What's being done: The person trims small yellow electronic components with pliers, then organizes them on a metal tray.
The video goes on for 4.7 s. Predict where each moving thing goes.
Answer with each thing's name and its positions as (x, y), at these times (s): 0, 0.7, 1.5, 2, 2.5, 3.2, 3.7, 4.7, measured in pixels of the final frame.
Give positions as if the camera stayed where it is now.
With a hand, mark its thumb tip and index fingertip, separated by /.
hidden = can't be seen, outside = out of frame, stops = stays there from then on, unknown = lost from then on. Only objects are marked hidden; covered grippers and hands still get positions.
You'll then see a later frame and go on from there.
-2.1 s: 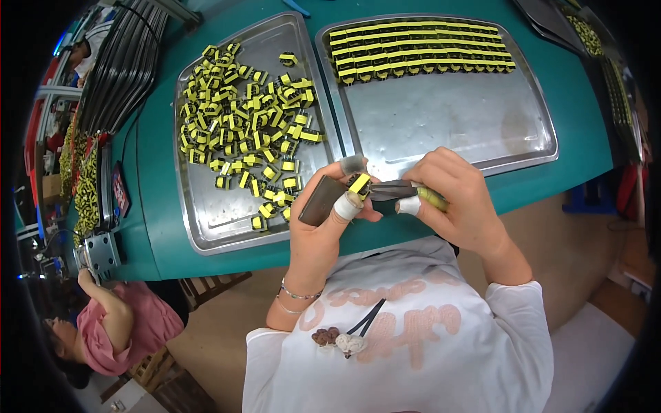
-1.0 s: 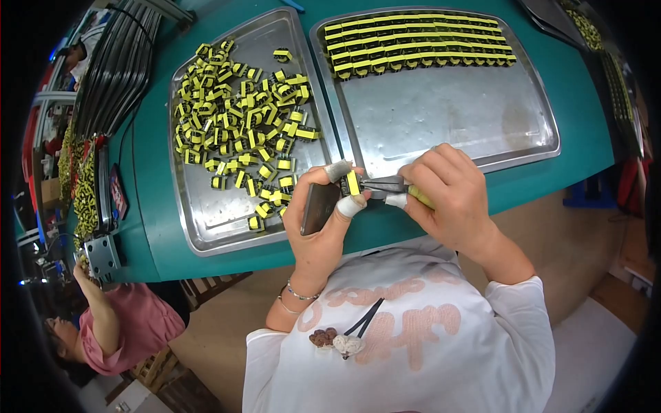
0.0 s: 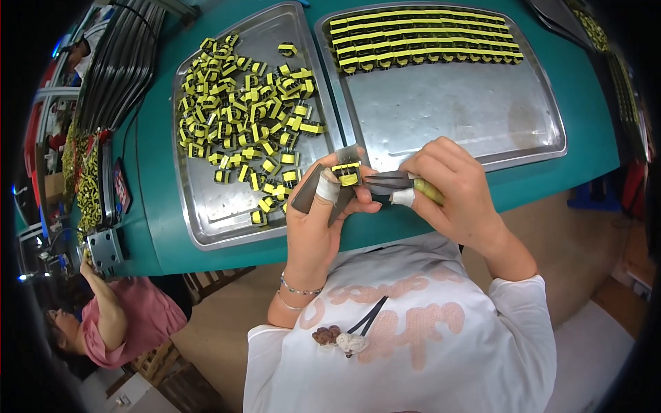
pliers with yellow-taped handles: (409, 183) (404, 175) (407, 185) (410, 180) (406, 171) (396, 181) (389, 191) (389, 196)
dark square metal plate: (313, 192) (313, 191) (319, 197) (326, 198) (325, 186) (321, 181) (324, 189) (333, 198)
small yellow and black component: (347, 173) (350, 173) (355, 174) (360, 172) (372, 180) (363, 178) (357, 183) (353, 194)
left hand: (328, 174)/(351, 152) (330, 174)/(352, 154) (348, 182)/(353, 155) (360, 184)/(352, 156) (350, 172)/(354, 144) (248, 183)/(314, 109) (249, 203)/(315, 103) (265, 239)/(325, 111)
right hand: (424, 188)/(411, 171) (419, 184)/(408, 166) (411, 191)/(413, 179) (418, 190)/(415, 172) (388, 193)/(377, 162) (376, 197)/(369, 161) (364, 199)/(357, 168) (377, 207)/(356, 180)

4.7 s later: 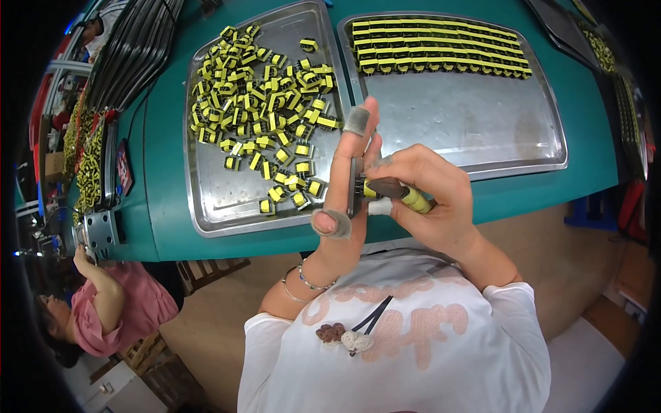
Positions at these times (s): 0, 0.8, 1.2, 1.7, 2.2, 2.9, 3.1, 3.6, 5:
pliers with yellow-taped handles: (403, 192) (390, 211) (424, 165) (396, 81) (386, 73) (402, 76) (402, 136) (401, 170) (410, 154)
dark square metal plate: (353, 187) (364, 178) (290, 185) (239, 218) (251, 199) (292, 197) (300, 192) (310, 189) (316, 182)
small yellow and black component: (368, 188) (389, 165) (400, 152) (383, 86) (372, 76) stops
small yellow and black component: (268, 206) (268, 206) (268, 206) (268, 206) (264, 182) (319, 182) (333, 172) (350, 177) (361, 172)
left hand: (291, 218)/(346, 105) (341, 186)/(380, 127) (304, 163)/(306, 138) (251, 207)/(251, 185) (267, 195)/(256, 170) (328, 193)/(315, 159) (337, 182)/(330, 152) (346, 181)/(349, 153) (348, 176)/(353, 150)
right hand: (389, 203)/(374, 173) (393, 198)/(371, 180) (426, 168)/(403, 142) (407, 93)/(390, 72) (392, 80)/(379, 62) (399, 88)/(393, 73) (403, 147)/(391, 122) (416, 182)/(400, 160) (393, 174)/(381, 154)

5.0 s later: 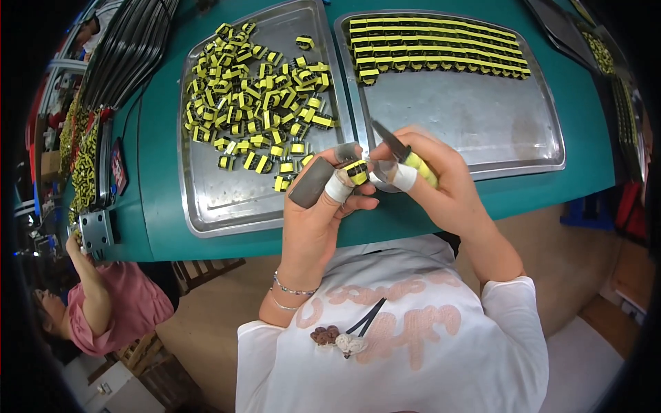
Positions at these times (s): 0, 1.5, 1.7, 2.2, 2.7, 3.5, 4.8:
pliers with yellow-taped handles: (406, 155) (394, 180) (394, 179) (397, 163) (369, 182) (372, 190) (378, 196)
dark square metal plate: (311, 183) (308, 197) (308, 196) (319, 190) (313, 184) (326, 192) (335, 196)
small yellow and black component: (356, 172) (342, 172) (342, 171) (366, 180) (342, 183) (347, 192) (354, 200)
left hand: (343, 177)/(349, 150) (359, 185)/(339, 161) (358, 184)/(338, 161) (342, 174)/(345, 148) (235, 188)/(308, 113) (256, 213)/(310, 113) (294, 214)/(335, 121)
right hand: (389, 174)/(377, 154) (399, 191)/(390, 167) (402, 191)/(393, 168) (383, 187)/(365, 165) (360, 198)/(347, 167) (370, 201)/(353, 176) (381, 208)/(360, 185)

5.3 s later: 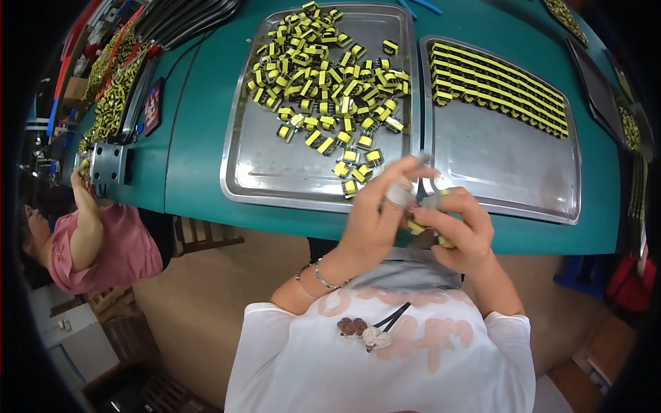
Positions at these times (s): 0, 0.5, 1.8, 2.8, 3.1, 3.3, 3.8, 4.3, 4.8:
pliers with yellow-taped handles: (434, 237) (478, 111) (450, 95) (466, 95) (483, 109) (447, 175) (458, 187) (456, 186) (452, 199)
dark square metal plate: (418, 193) (326, 182) (320, 181) (338, 191) (333, 181) (348, 183) (377, 179) (376, 181) (381, 188)
small yellow and black component: (416, 224) (470, 112) (451, 103) (457, 104) stops
small yellow and black component: (342, 169) (340, 167) (348, 170) (369, 185) (369, 171) (387, 178) (407, 178) (411, 177) (415, 190)
left hand: (401, 184)/(412, 156) (330, 178)/(332, 153) (358, 183)/(348, 154) (373, 202)/(377, 169) (370, 184)/(376, 156) (380, 179)/(391, 157) (404, 181)/(408, 156) (409, 182)/(412, 154) (414, 194)/(417, 169)
right hand: (430, 226)/(420, 212) (485, 127)/(480, 104) (453, 107)/(453, 87) (470, 108)/(471, 89) (482, 120)/(479, 99) (452, 189)/(445, 158) (459, 204)/(457, 179) (464, 202)/(459, 176) (462, 204)/(456, 182)

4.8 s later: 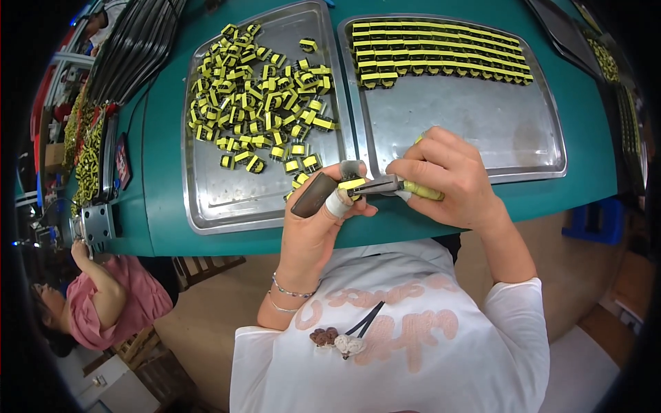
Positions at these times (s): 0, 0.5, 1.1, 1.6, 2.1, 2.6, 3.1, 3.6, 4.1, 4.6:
pliers with yellow-taped handles: (401, 186) (398, 185) (396, 185) (395, 182) (387, 168) (385, 177) (364, 200) (364, 194) (359, 237) (436, 85)
dark square metal plate: (313, 195) (307, 197) (306, 200) (306, 198) (321, 194) (309, 185) (322, 192) (330, 187) (350, 189) (280, 211)
small yellow and black component: (352, 188) (342, 179) (339, 177) (340, 178) (362, 183) (356, 185) (346, 191) (358, 188) (370, 186) (425, 89)
left hand: (345, 194)/(351, 164) (350, 195)/(336, 161) (355, 191)/(332, 164) (351, 189)/(333, 160) (342, 176)/(347, 150) (241, 180)/(301, 124) (260, 208)/(313, 113) (286, 207)/(329, 117) (339, 192)/(363, 154) (286, 207)/(281, 183)
right hand: (417, 187)/(398, 167) (398, 199)/(392, 172) (402, 195)/(396, 173) (400, 193)/(396, 170) (375, 193)/(362, 170) (365, 201)/(357, 171) (371, 206)/(350, 181) (372, 201)/(353, 180) (365, 221)/(346, 215) (437, 101)/(435, 77)

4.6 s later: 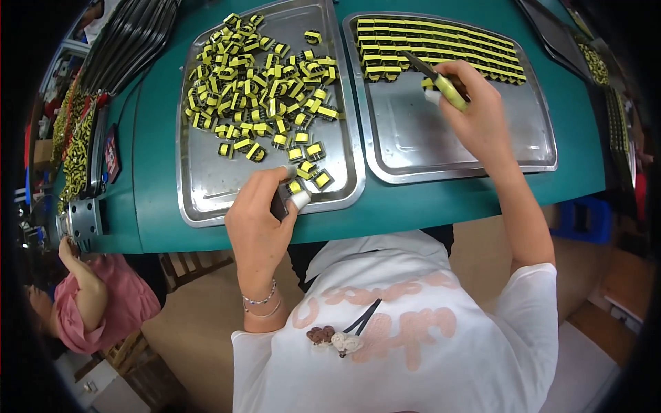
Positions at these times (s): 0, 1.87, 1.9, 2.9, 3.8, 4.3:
pliers with yellow-taped handles: (438, 81) (407, 181) (407, 179) (409, 172) (402, 171) (409, 166)
dark square metal plate: (280, 201) (318, 201) (319, 199) (319, 180) (317, 190) (311, 183)
small yellow and black component: (429, 84) (409, 75) stops
small yellow and black component: (295, 188) (366, 194) (366, 191) (362, 164) (354, 163) (353, 158)
left hand: (286, 198)/(282, 172) (355, 190)/(359, 163) (355, 188)/(360, 162) (360, 176)/(354, 151) (360, 177)/(337, 148) (353, 166)/(340, 143)
right hand: (438, 95)/(438, 72) (415, 192)/(410, 168) (415, 191)/(410, 167) (416, 183)/(406, 158) (407, 181)/(402, 160) (409, 181)/(406, 158)

